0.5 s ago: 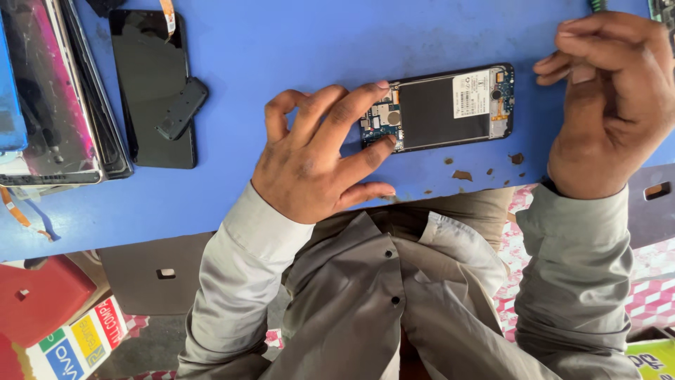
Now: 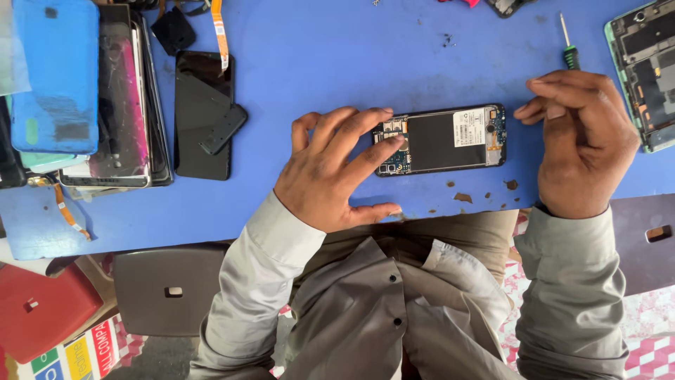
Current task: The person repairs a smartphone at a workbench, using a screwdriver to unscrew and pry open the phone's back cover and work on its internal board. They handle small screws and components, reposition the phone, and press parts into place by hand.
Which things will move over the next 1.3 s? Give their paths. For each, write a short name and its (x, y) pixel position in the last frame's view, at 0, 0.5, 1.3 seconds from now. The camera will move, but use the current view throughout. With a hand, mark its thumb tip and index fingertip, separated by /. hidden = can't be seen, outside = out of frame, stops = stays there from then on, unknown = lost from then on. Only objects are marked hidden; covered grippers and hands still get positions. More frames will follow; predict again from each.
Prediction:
left hand: (402, 212)/(394, 147) (400, 216)/(392, 154) (395, 224)/(389, 160)
right hand: (560, 97)/(535, 93) (558, 106)/(537, 97) (425, 186)/(429, 143)

